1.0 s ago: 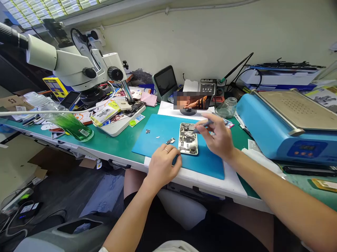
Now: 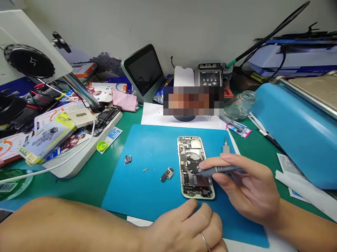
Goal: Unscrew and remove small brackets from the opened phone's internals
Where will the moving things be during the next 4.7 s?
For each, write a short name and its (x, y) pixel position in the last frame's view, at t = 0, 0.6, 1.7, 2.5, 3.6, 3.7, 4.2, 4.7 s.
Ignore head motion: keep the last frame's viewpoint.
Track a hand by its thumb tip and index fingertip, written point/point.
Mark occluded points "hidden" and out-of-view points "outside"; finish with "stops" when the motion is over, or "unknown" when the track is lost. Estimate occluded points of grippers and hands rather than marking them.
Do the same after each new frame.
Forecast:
dark gray precision screwdriver: (217, 170) (218, 180) (214, 172) (207, 180) (201, 188) (201, 188) (201, 186) (201, 184)
left hand: (217, 240)/(219, 236) outside/(235, 223) outside/(233, 228) outside/(233, 227) outside/(234, 228) outside/(234, 229) outside/(233, 227) outside/(232, 227)
right hand: (213, 173)/(215, 152) (212, 181)/(219, 166) (208, 174)/(211, 156) (205, 182)/(202, 166) (202, 188)/(194, 183) (205, 188)/(195, 183) (206, 187)/(199, 176) (205, 184)/(195, 175)

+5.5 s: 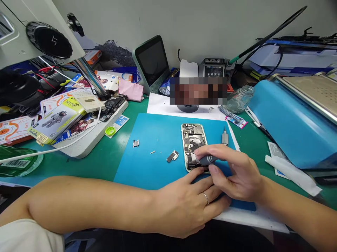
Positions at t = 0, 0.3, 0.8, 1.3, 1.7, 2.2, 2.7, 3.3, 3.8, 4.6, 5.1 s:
dark gray precision screwdriver: (207, 160) (207, 158) (205, 161) (208, 159) (208, 156) (213, 154) (211, 155) (207, 161) (215, 160) (219, 135) (221, 138)
silver precision screwdriver: (225, 138) (225, 138) (225, 138) (225, 138) (225, 138) (225, 138) (225, 138) (225, 138) (225, 138) (225, 138) (229, 145)
left hand: (210, 218)/(229, 197) (210, 219)/(230, 196) (211, 219)/(229, 197) (211, 220)/(230, 197) (211, 219)/(229, 197) (212, 216)/(229, 197) (211, 214)/(228, 196) (209, 216)/(227, 196) (211, 218)/(229, 197) (215, 226)/(233, 201) (217, 232)/(235, 204)
right hand: (209, 163)/(207, 149) (208, 161)/(207, 145) (210, 162)/(205, 150) (207, 162)/(207, 151) (204, 162)/(206, 144) (206, 159)/(213, 139) (205, 160)/(211, 141) (205, 165)/(211, 151) (203, 165)/(219, 136) (221, 134)/(208, 136) (219, 155)/(211, 136)

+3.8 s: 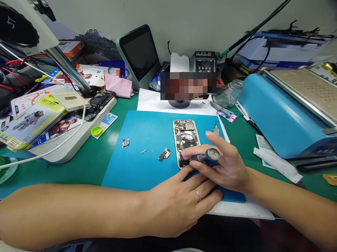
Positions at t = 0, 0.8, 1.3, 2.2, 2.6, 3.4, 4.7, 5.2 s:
dark gray precision screwdriver: (206, 156) (210, 130) (212, 133) (200, 115) stops
silver precision screwdriver: (216, 131) (216, 131) (222, 140) (206, 117) stops
dark gray precision screwdriver: (222, 110) (222, 110) (222, 110) (225, 110) (227, 114) (228, 125) (219, 142) (205, 152)
left hand: (204, 213)/(220, 191) (207, 220)/(224, 194) (209, 226)/(225, 197) (210, 225)/(226, 195) (209, 226)/(226, 196) (208, 222)/(225, 194) (203, 218)/(222, 191) (205, 209)/(220, 189)
right hand: (194, 162)/(209, 132) (213, 129)/(200, 131) (211, 150)/(203, 132) (220, 113)/(218, 108) (228, 114)/(227, 116) (218, 126)/(221, 122) (207, 148)/(236, 124) (197, 156)/(206, 139)

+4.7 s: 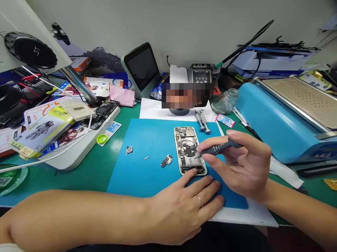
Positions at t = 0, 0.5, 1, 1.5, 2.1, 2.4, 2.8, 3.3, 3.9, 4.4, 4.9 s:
dark gray precision screwdriver: (217, 148) (200, 156) (199, 159) (201, 162) (196, 161) (197, 160) (195, 163) (196, 162) (196, 160) (200, 156) (202, 156)
left hand: (205, 225)/(223, 196) (207, 215)/(221, 195) (206, 217)/(221, 195) (206, 218)/(221, 195) (207, 218)/(221, 195) (205, 218)/(221, 196) (206, 219)/(221, 196) (206, 221)/(221, 196) (206, 218)/(222, 196) stops
right hand: (206, 154)/(227, 133) (197, 161)/(203, 146) (197, 165)/(199, 150) (196, 167)/(202, 154) (196, 165)/(199, 151) (199, 164)/(198, 152) (198, 162)/(195, 156) (197, 165)/(194, 158) (194, 165)/(193, 154) (197, 162)/(200, 142) (197, 162)/(204, 143)

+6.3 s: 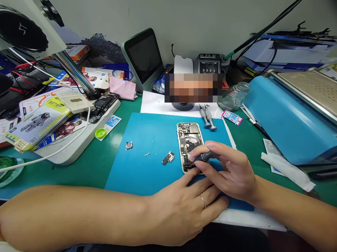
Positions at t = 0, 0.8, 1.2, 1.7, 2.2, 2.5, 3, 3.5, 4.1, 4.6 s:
dark gray precision screwdriver: (205, 157) (205, 154) (208, 152) stops
left hand: (209, 218)/(226, 196) (213, 211)/(228, 197) (208, 212)/(225, 194) (207, 211)/(226, 195) (211, 211)/(226, 196) (211, 211)/(226, 195) (208, 213)/(226, 196) stops
right hand: (198, 163)/(206, 142) (199, 160)/(197, 147) (200, 158)/(207, 138) (201, 159)/(210, 137) (201, 158)/(210, 135) (200, 158)/(208, 134) (199, 157)/(207, 134) stops

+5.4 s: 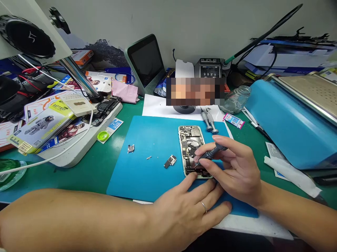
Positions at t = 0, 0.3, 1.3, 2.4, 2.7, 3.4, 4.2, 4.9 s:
dark gray precision screwdriver: (210, 153) (211, 153) (202, 158) (192, 165) (193, 163) (193, 164) (196, 160) (194, 160)
right hand: (203, 159)/(213, 137) (204, 158)/(213, 136) (200, 164)/(206, 145) (194, 168)/(192, 157) (197, 165)/(193, 151) (193, 166)/(191, 154) (194, 163)/(194, 145) (191, 162)/(194, 147)

